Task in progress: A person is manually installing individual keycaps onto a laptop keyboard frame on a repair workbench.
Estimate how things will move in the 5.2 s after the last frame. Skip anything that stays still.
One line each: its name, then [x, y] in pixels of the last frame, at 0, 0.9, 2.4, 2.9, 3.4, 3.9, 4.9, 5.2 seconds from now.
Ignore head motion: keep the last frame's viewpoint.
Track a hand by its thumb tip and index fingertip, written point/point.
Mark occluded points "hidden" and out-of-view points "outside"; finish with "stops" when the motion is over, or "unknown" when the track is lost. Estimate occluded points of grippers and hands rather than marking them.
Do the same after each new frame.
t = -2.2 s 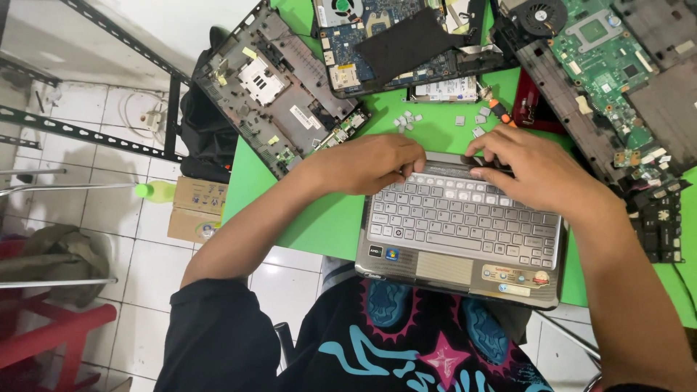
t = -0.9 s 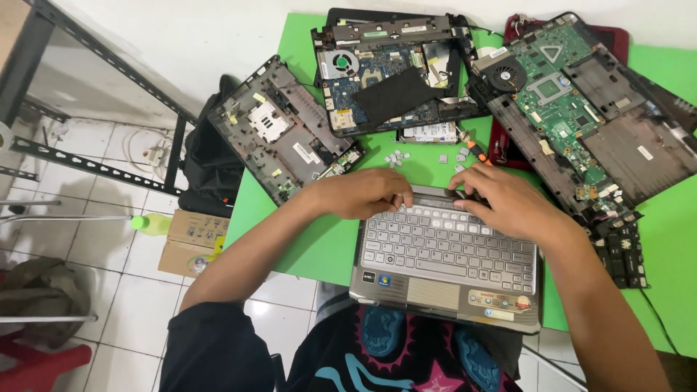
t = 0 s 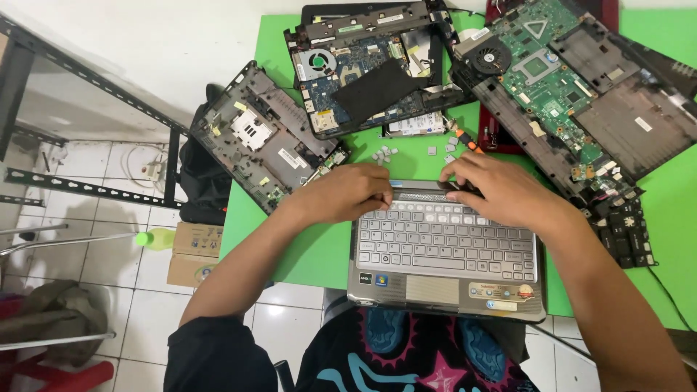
left hand: [387, 211]/[380, 205] [381, 212]/[385, 204] [386, 207]/[383, 212] [388, 208]/[382, 211] [377, 202]/[383, 208] [384, 209]/[385, 209] [373, 159]/[379, 158] [383, 180]/[384, 172]

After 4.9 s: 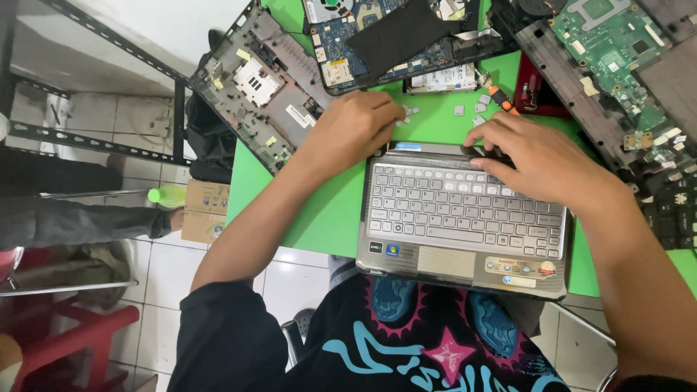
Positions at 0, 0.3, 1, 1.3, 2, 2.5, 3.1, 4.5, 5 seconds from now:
small grey keycap: hidden hidden [409, 113] [402, 159] [390, 173] stops
left hand: [390, 118]/[397, 117] [400, 142]/[403, 133] [403, 118]/[413, 101] [402, 161]/[403, 160] [393, 174]/[386, 173] [391, 172]/[386, 176] [393, 174]/[385, 177] [390, 168]/[393, 169] [385, 176]/[382, 174]

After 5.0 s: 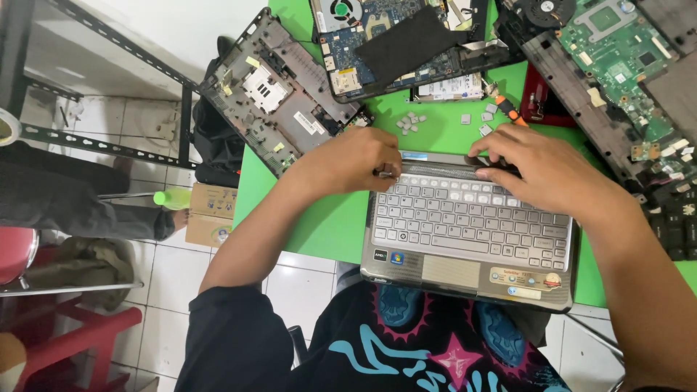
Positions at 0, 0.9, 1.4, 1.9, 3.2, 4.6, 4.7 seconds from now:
left hand: [392, 183]/[390, 181] [397, 178]/[406, 178] [395, 181]/[400, 181] [396, 184]/[403, 179] [396, 183]/[397, 182] [402, 147]/[409, 136] [396, 154]/[402, 147]

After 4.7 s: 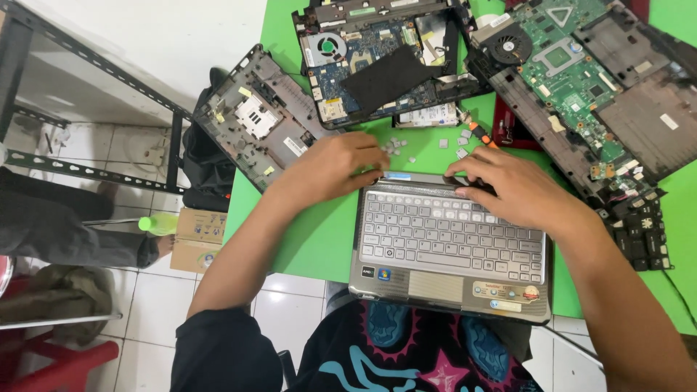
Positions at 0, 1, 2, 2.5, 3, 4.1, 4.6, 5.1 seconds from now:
small grey keycap: hidden [376, 195] [374, 199] [375, 204] [379, 197] [412, 160] stops
left hand: [380, 175]/[385, 168] [375, 203]/[372, 199] [371, 200]/[367, 203] [372, 204]/[370, 206] [371, 199]/[370, 203] [372, 196]/[371, 199] [362, 180]/[355, 193] [389, 149]/[402, 142]

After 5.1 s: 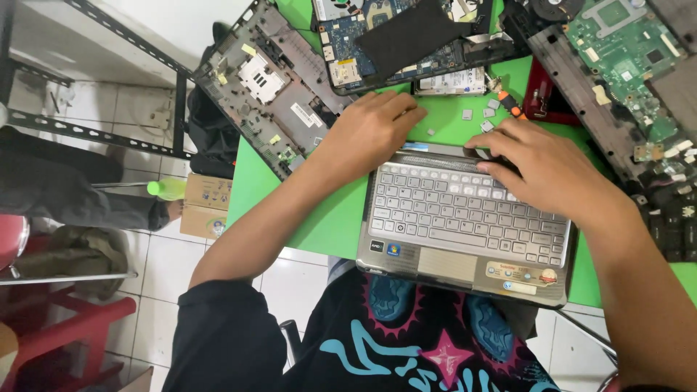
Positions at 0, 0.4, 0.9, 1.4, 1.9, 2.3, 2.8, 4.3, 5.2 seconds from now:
left hand: [406, 120]/[421, 112] [421, 178]/[423, 171] [442, 191]/[448, 170] [452, 180]/[458, 163] [451, 178]/[462, 161] [449, 178]/[462, 160] [450, 179]/[462, 163] [451, 181]/[463, 163] [473, 207]/[485, 197]
right hand: [485, 166]/[471, 147] [483, 167]/[470, 145] [494, 152]/[484, 143] [492, 196]/[491, 186] [482, 194]/[483, 183] [477, 188]/[488, 185] [477, 189]/[493, 187] [493, 198]/[497, 192] [464, 130]/[457, 122]

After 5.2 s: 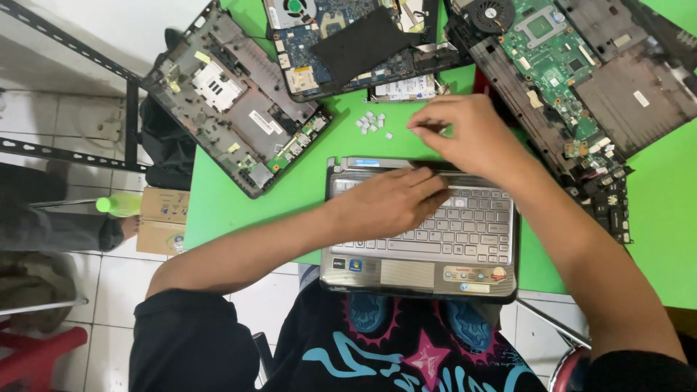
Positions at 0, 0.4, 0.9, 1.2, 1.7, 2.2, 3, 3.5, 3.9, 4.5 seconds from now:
left hand: [431, 208]/[443, 198] [430, 207]/[439, 195] [420, 193]/[425, 189] [435, 175]/[433, 179] [443, 189]/[439, 179] [443, 186]/[438, 173] [402, 138]/[398, 132] [391, 126]/[387, 113] [451, 186]/[449, 177] [450, 187]/[448, 183]
right hand: [419, 135]/[412, 127] [389, 120]/[375, 117] [466, 134]/[445, 143] [458, 139]/[436, 142] [457, 141]/[436, 140] [452, 143]/[431, 138] [461, 144]/[436, 142] [478, 135]/[451, 130] [474, 131]/[452, 126] [466, 138]/[445, 129]

